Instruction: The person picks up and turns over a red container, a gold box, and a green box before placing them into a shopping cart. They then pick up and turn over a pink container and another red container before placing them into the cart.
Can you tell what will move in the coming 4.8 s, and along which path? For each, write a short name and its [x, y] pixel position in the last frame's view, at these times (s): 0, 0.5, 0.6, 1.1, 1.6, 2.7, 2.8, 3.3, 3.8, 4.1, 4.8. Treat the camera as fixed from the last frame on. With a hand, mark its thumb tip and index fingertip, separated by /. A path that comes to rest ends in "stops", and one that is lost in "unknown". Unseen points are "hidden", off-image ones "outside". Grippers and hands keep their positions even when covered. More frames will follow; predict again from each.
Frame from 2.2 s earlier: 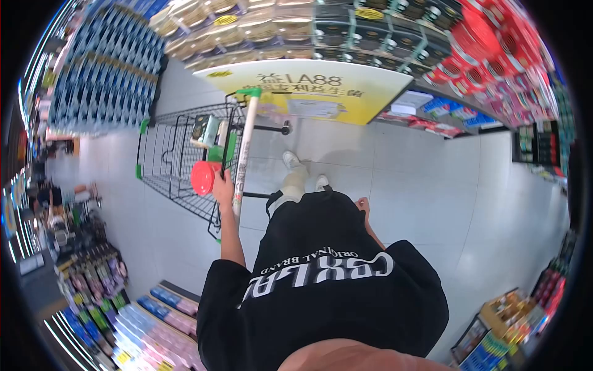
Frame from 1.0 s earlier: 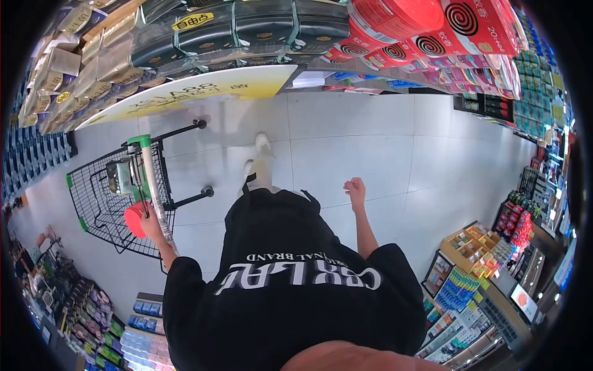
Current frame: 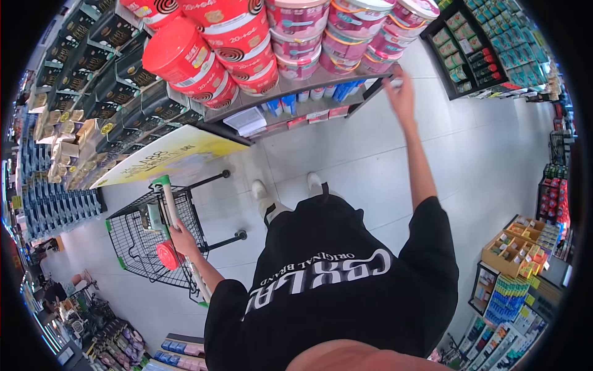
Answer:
shopping cart with green trim: [153, 237] [169, 238] [171, 238] [177, 236] [176, 233] [176, 233] [176, 233] [176, 232] [157, 238] [143, 242] [111, 244]
pink container with white lid: [412, 16] [410, 5] [411, 4] [432, 36] [366, 143] [219, 246] [215, 248] [188, 244] [188, 244] [188, 244] [130, 258]
left hand: [177, 219]/[175, 226] [209, 216]/[206, 223] [215, 215]/[212, 223] [232, 196]/[218, 190] [394, 172]/[384, 133] [202, 278]/[200, 268] [199, 278]/[198, 270] [217, 265]/[220, 267] [206, 266]/[210, 267] [184, 266]/[190, 268] [128, 255]/[122, 255]
right hand: [385, 81]/[394, 68] [403, 11]/[425, 2] [405, 11]/[425, 3] [459, 44]/[457, 32] [383, 130]/[356, 119] [233, 268]/[207, 257] [217, 266]/[197, 259] [233, 243]/[230, 234] [225, 242]/[215, 237] [196, 243]/[188, 240] [141, 242]/[135, 240]

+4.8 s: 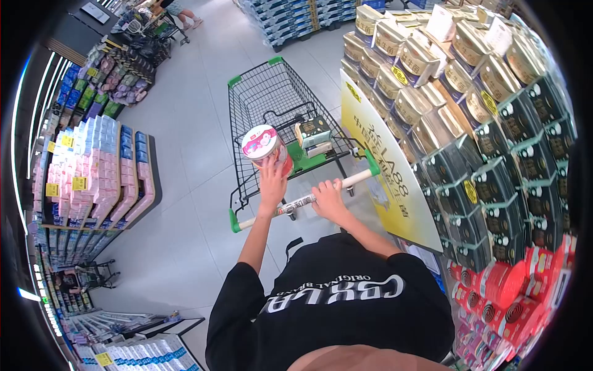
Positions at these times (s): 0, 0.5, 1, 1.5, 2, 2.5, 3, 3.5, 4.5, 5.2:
shopping cart with green trim: [283, 125] [272, 106] [265, 94] [271, 97] stops
pink container with white lid: [264, 147] [248, 124] [246, 112] stops
dark green box: [314, 131] [314, 131] [288, 92] [299, 91] [342, 150] [484, 137] [472, 144] stops
gold box: [319, 148] [319, 148] [319, 148] [319, 148] [319, 148] [319, 148] [319, 148] [300, 100] [294, 81] [453, 79]
left hand: [286, 175]/[283, 163] [272, 137]/[266, 127] [288, 105]/[280, 87] [295, 109]/[288, 84] [315, 136]/[319, 109] [297, 136]/[289, 117] [301, 131]/[298, 115] [308, 123]/[310, 110] [294, 90]/[297, 87] [299, 138]/[304, 124]
right hand: [315, 202]/[316, 192] [294, 165]/[294, 158] [271, 148]/[281, 141] [309, 108]/[324, 101] [366, 154]/[357, 141] [480, 147]/[499, 132] [377, 166]/[375, 153] [328, 276]/[330, 267] [335, 163]/[340, 160] [447, 82]/[475, 78]

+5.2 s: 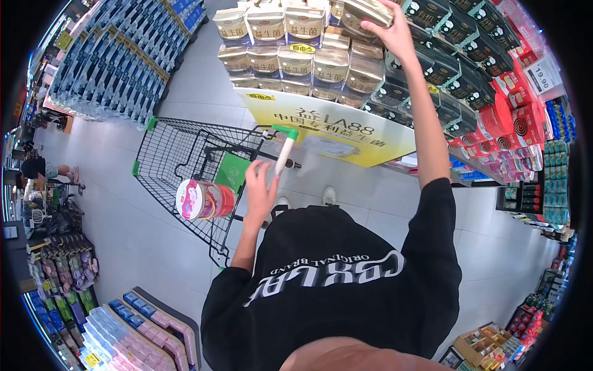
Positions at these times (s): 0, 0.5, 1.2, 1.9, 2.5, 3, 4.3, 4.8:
pink container with white lid: [197, 199] [198, 199] [202, 211] [261, 213] [407, 248] [455, 262] [539, 166] [539, 166]
gold box: [365, 18] [346, 33] [346, 33] hidden hidden hidden hidden hidden
left hand: [275, 178]/[269, 163] [187, 202]/[185, 209] [190, 226]/[199, 210] [242, 200]/[248, 179] [419, 224]/[415, 224] [457, 243]/[452, 236] [461, 214]/[455, 209] [429, 241]/[421, 239]
right hand: [362, 24]/[378, 3] [293, 114]/[296, 94] [245, 189]/[241, 177] [276, 228]/[288, 182] [418, 256]/[406, 246] [459, 276]/[452, 265] [518, 195]/[516, 190] [472, 206]/[469, 201]

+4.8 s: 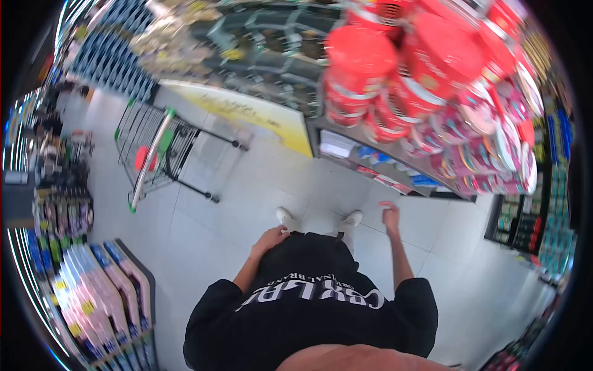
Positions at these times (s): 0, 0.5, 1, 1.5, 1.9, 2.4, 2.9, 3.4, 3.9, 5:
shopping cart with green trim: [153, 148] [153, 148] [160, 151] [162, 148] [160, 149] [160, 149] [160, 149] [155, 150] [156, 152] [142, 139]
red round container: [145, 160] [145, 160] [145, 160] [154, 165] [140, 163] [136, 163] [178, 181] [350, 63] [352, 28] [352, 28]
left hand: [287, 234]/[285, 230] [204, 241]/[202, 240] [150, 207]/[150, 206] [159, 160]/[143, 165] [131, 162]/[133, 161] [128, 160]/[141, 153] [159, 168]/[167, 155] [187, 156]/[176, 138] [175, 164]/[171, 163] [155, 142]/[152, 127]
right hand: [386, 212]/[379, 204] [168, 167]/[158, 159] [158, 154]/[153, 151] [164, 162]/[161, 159] [161, 167]/[158, 162] [126, 178]/[138, 144] [193, 185]/[194, 177] [355, 82]/[369, 74] [271, 115]/[267, 108] [128, 57]/[138, 43]

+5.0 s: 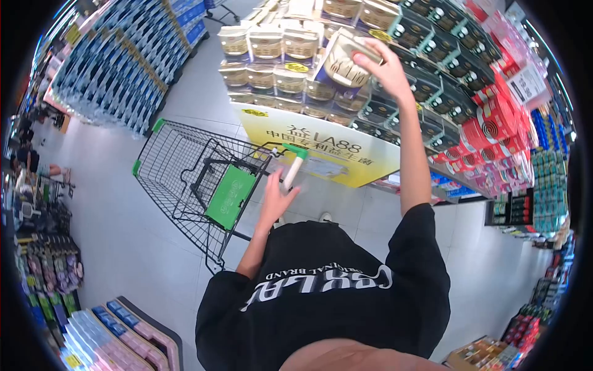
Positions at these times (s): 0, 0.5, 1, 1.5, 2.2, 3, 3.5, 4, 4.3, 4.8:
red round container: [500, 116] [500, 116] [500, 116] [500, 116] [500, 116] [500, 116] [500, 116] [500, 116] [493, 130] [501, 131]
dark green box: [413, 33] [413, 33] [413, 33] [413, 33] [377, 58] [263, 174] [232, 172] stops
gold box: [347, 63] [355, 163] [248, 169] [234, 177] stops
left hand: [298, 190]/[283, 168] [347, 184]/[358, 162] [255, 186]/[229, 165] [240, 186]/[223, 173] [304, 165]/[283, 141] [259, 182]/[238, 173] [221, 170]/[221, 173] [290, 186]/[280, 177] [305, 188]/[289, 177] [410, 186]/[403, 170]
right hand: [354, 60]/[356, 46] [367, 141]/[356, 147] [275, 186]/[271, 179] [349, 175]/[348, 168] [376, 60]/[388, 36] [287, 173]/[287, 161] [303, 198]/[298, 193] [432, 152]/[447, 141] [500, 125]/[520, 128] [510, 138]/[519, 135]

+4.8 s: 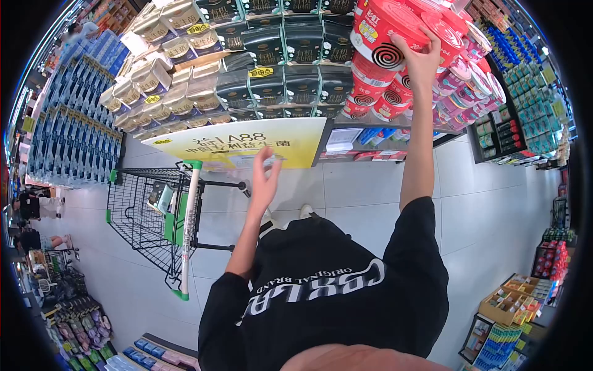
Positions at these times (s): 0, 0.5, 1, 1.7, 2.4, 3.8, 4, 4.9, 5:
red round container: [389, 37] [351, 148] [319, 154] [150, 224] [162, 228] [196, 226] stops
pink container with white lid: hidden hidden hidden hidden hidden [496, 93] [494, 91] [503, 154] [503, 150]
left hand: [279, 163]/[267, 147] [361, 182]/[346, 145] [304, 182]/[285, 146] [141, 235]/[143, 233] [162, 233]/[157, 232] [452, 149]/[449, 140] [476, 140]/[474, 132] [505, 145]/[496, 133] [495, 142]/[488, 139]
right hand: [395, 36]/[421, 28] [372, 128]/[347, 123] [351, 127]/[326, 124] [163, 219]/[156, 201] [240, 210]/[229, 207] [494, 102]/[505, 91] [493, 100]/[501, 90] [510, 146]/[501, 141] [513, 153]/[511, 140]

